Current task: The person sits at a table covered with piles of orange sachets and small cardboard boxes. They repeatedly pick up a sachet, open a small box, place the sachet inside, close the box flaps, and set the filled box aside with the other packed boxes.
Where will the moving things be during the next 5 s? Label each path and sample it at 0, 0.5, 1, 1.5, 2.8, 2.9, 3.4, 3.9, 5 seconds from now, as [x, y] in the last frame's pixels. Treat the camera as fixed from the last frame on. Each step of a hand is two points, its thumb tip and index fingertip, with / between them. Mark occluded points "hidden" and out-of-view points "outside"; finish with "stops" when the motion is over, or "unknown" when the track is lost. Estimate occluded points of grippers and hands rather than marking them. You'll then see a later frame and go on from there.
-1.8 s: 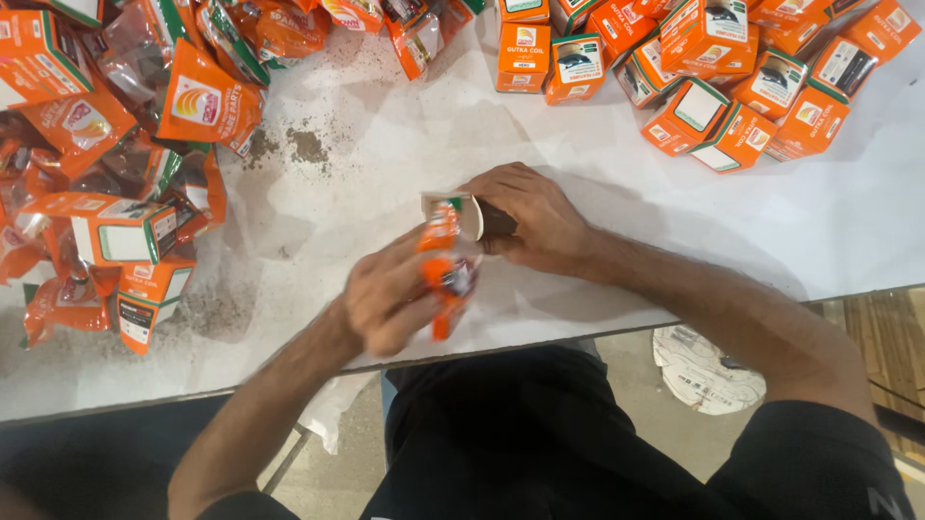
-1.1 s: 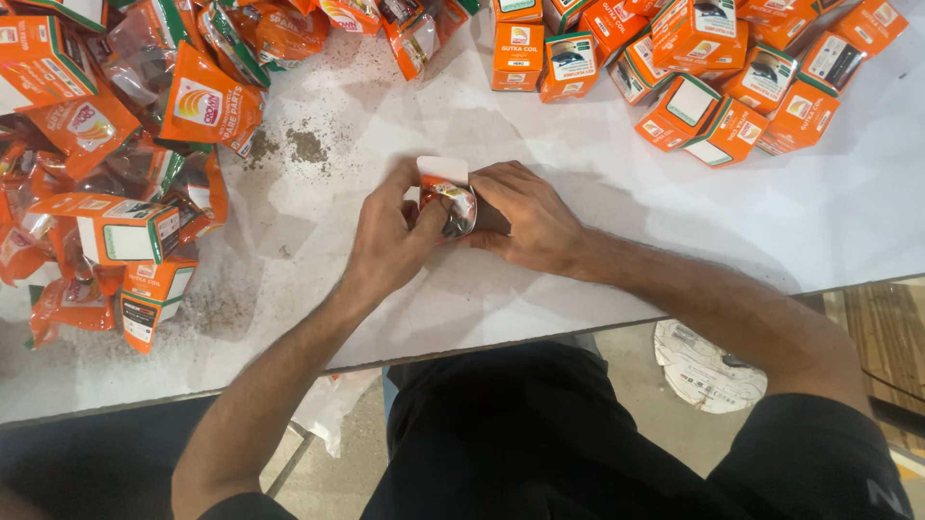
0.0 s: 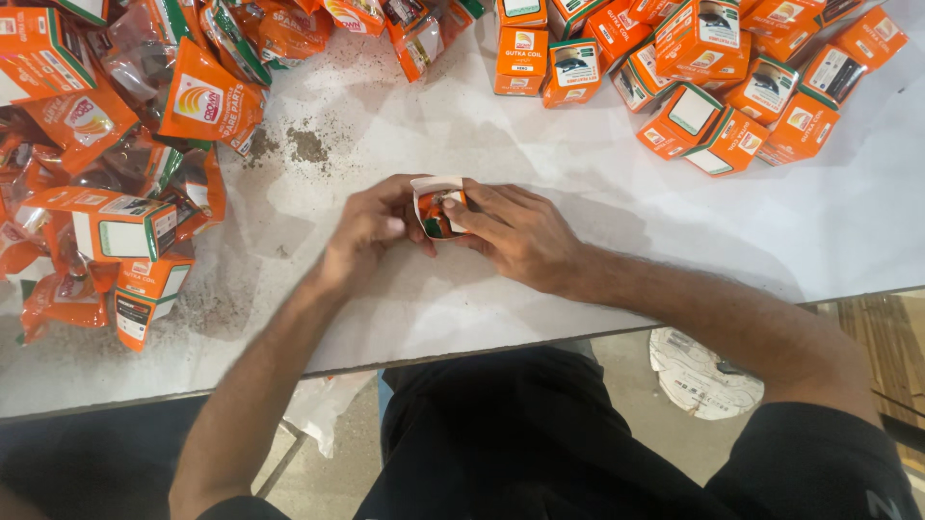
orange plastic sachet: [419, 43] [419, 43] [419, 43] [419, 43] [450, 249] [461, 221] [460, 205] [463, 206] [448, 207]
left hand: [426, 226]/[443, 190] [446, 238]/[445, 203] [459, 263]/[448, 237] unknown
right hand: [462, 246]/[450, 205] [469, 245]/[475, 213] [467, 244]/[468, 194] [478, 172]/[505, 92] [468, 237]/[464, 178] [472, 235]/[463, 180] [466, 235]/[459, 181] [458, 242]/[463, 180] [470, 231]/[458, 197]

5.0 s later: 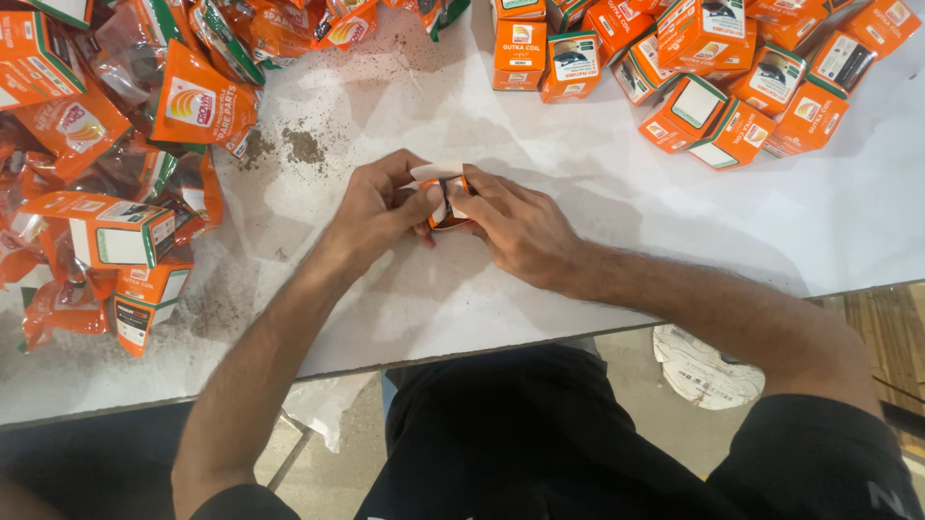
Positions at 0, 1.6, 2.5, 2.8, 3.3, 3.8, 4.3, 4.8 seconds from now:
orange plastic sachet: [344, 26] [344, 26] [406, 193] [459, 181] [460, 189] [447, 185] hidden hidden
left hand: [434, 191]/[438, 187] [369, 28]/outside [417, 207]/[400, 203] [459, 215]/[450, 201] [462, 191]/[460, 167] [458, 184]/[460, 169] [455, 182]/[456, 166] [461, 213]/[460, 192]
right hand: [470, 228]/[456, 195] [482, 195]/[472, 123] [468, 224]/[474, 160] [476, 223]/[479, 164] [468, 224]/[476, 157] [473, 221]/[466, 167] [472, 216]/[475, 193] [473, 216]/[492, 178]

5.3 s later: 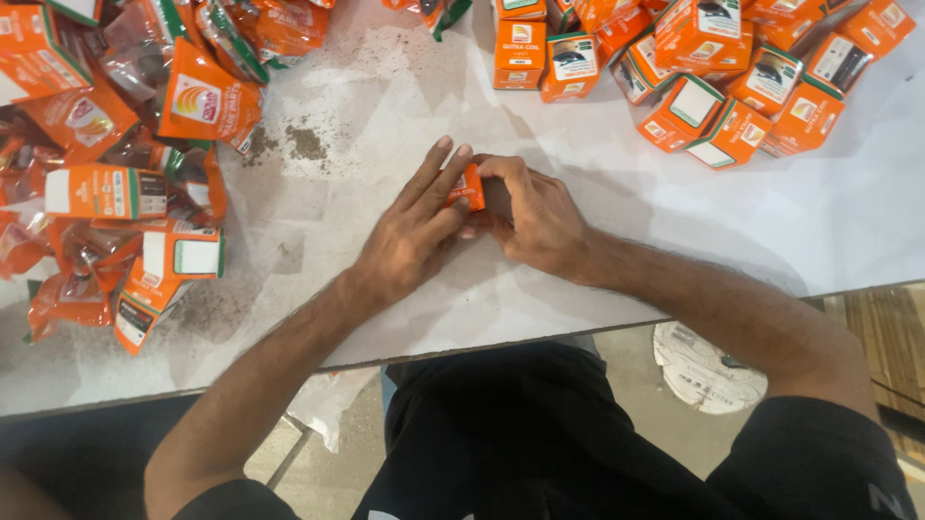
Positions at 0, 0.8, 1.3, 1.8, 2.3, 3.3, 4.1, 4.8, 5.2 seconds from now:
small orange cardboard box: [465, 189] [558, 9] stops
small orange cardboard box: hidden [452, 176] [485, 176] [474, 203] [458, 194] [451, 196] [445, 190] [461, 193] [465, 193]
orange plastic sachet: [431, 12] [431, 12] [437, 17] [454, 238] [422, 203] [455, 202] [447, 196] hidden hidden
left hand: [473, 233]/[464, 204] [445, 210]/[443, 161] [416, 74]/[440, 20] [444, 265]/[414, 263] [419, 221]/[405, 212] [449, 218]/[450, 191] [421, 194]/[434, 185] [459, 221]/[453, 196] [460, 236]/[458, 211]
right hand: [478, 219]/[488, 170] [465, 223]/[448, 153] [477, 221]/[493, 141] [489, 230]/[448, 178] [467, 239]/[466, 158] [466, 238]/[468, 176] [465, 230]/[453, 186] [470, 224]/[489, 181] [474, 225]/[477, 166]

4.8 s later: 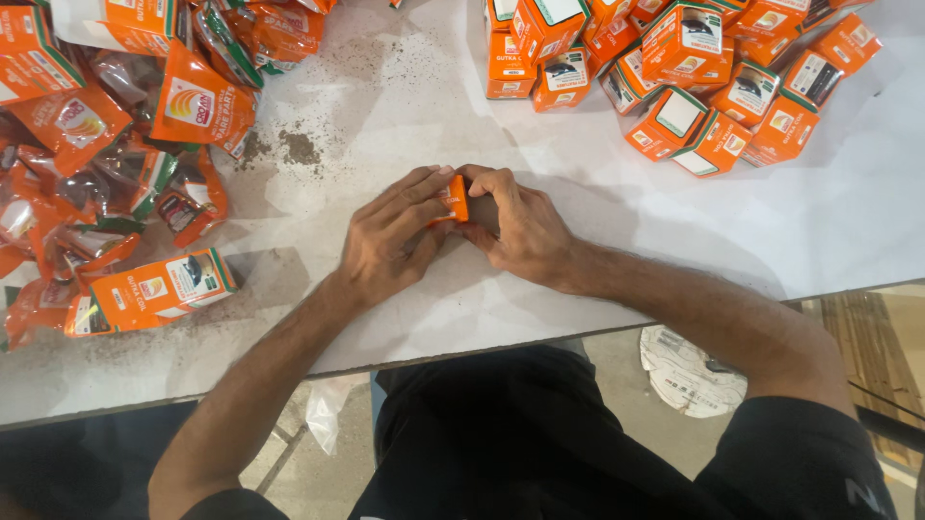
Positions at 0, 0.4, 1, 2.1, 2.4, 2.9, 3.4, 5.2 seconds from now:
small orange cardboard box: hidden hidden [299, 38] [444, 199] [440, 194] [437, 188] [440, 193] hidden
orange plastic sachet: [202, 100] [202, 100] [202, 100] [438, 207] [434, 194] [436, 194] hidden hidden
left hand: [450, 228]/[445, 203] [452, 243]/[450, 218] [319, 90]/[302, 56] [447, 234]/[440, 191] [442, 204]/[443, 174] [442, 211]/[439, 161] [444, 191]/[431, 188] [392, 81]/[409, 41]
right hand: [461, 231]/[480, 189] [466, 232]/[469, 174] [464, 197]/[488, 93] [450, 242]/[457, 178] [452, 233]/[455, 172] [457, 223]/[443, 172] [455, 222]/[458, 189] [480, 174]/[517, 80]

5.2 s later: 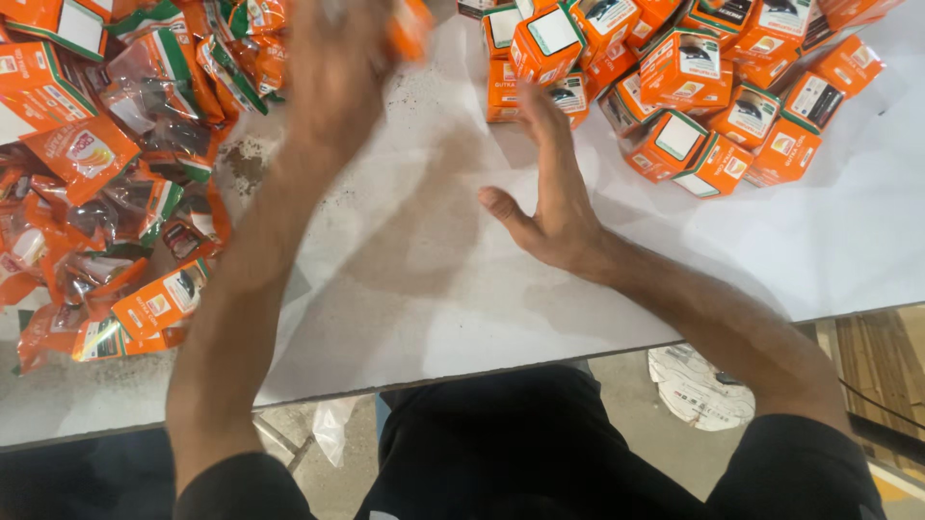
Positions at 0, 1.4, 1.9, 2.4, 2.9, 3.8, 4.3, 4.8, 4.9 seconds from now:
small orange cardboard box: [406, 26] [442, 215] [436, 205] [440, 206] [445, 209] hidden hidden hidden hidden
orange plastic sachet: hidden hidden hidden hidden hidden hidden hidden [343, 25] [376, 53]
small orange cardboard box: hidden [460, 134] [460, 134] [460, 134] [460, 134] [624, 119] [607, 117] stops
left hand: [393, 104]/[409, 66] [444, 233]/[434, 220] [438, 199]/[443, 184] [437, 205]/[436, 193] [443, 231]/[440, 211] [643, 53]/outside unknown
right hand: [481, 196]/[516, 105] [461, 252]/[460, 191] [460, 245]/[455, 192] [455, 244]/[452, 210] [465, 240]/[473, 198] [618, 149]/[653, 69] [511, 202]/[526, 136] [466, 203]/[471, 146] [467, 212]/[474, 156]

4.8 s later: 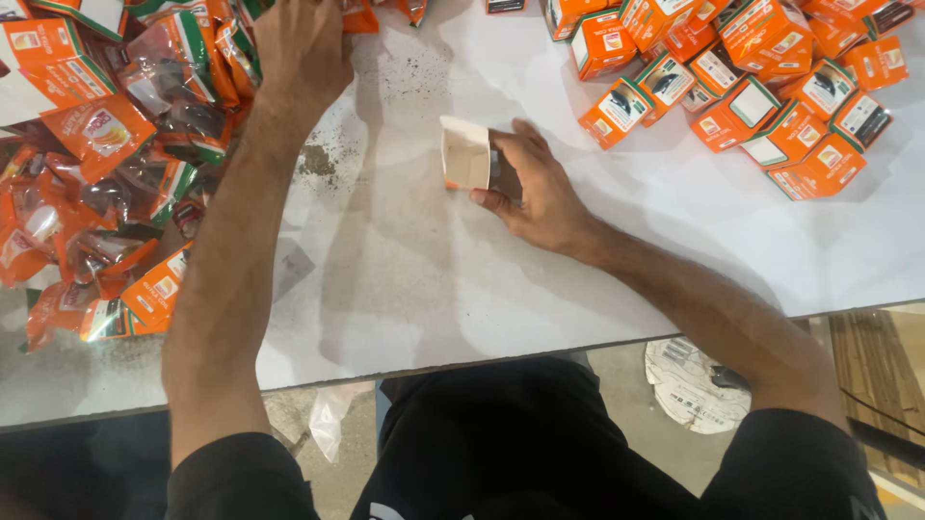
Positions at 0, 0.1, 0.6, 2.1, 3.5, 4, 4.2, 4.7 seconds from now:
small orange cardboard box: [467, 156] [467, 166] [465, 189] [458, 189] hidden hidden hidden hidden
orange plastic sachet: [356, 17] [388, 45] [458, 199] hidden hidden hidden hidden hidden
orange plastic sachet: [209, 206] [209, 206] [209, 206] [209, 206] [212, 197] [387, 185] [454, 217] [456, 209]
left hand: [344, 26]/outside [371, 60]/[375, 3] [455, 205]/[462, 186] [468, 211]/[462, 182] [256, 186]/[196, 182] [396, 217]/[385, 194] [455, 241]/[452, 240] [452, 199]/[447, 194]
right hand: [472, 196]/[479, 139] [474, 205]/[482, 149] [476, 224]/[471, 167] [476, 209]/[481, 159] [442, 234]/[443, 176] [458, 244]/[453, 187] [468, 243]/[452, 182] [457, 238]/[455, 181]

